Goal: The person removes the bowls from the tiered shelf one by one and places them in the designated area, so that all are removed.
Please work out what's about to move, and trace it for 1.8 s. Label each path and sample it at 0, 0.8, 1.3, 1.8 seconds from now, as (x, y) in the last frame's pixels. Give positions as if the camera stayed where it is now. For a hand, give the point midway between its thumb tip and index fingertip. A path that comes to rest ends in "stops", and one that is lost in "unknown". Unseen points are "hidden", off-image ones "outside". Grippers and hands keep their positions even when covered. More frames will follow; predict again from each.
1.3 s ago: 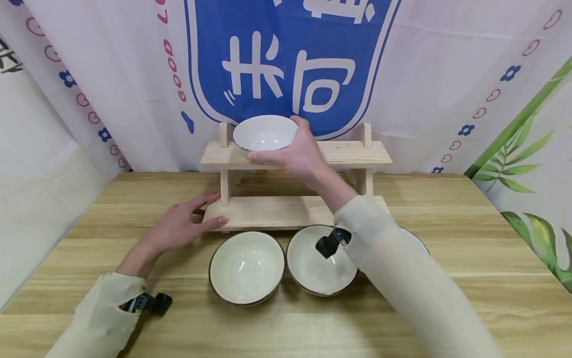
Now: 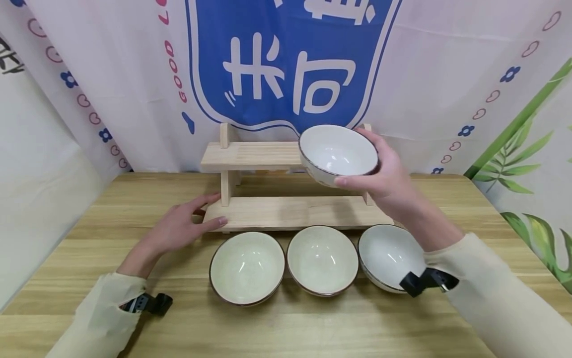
white bowl with dark rim: (338, 155) (416, 195) (456, 222) (465, 242)
right hand: (338, 154) (418, 196) (456, 224) (466, 242)

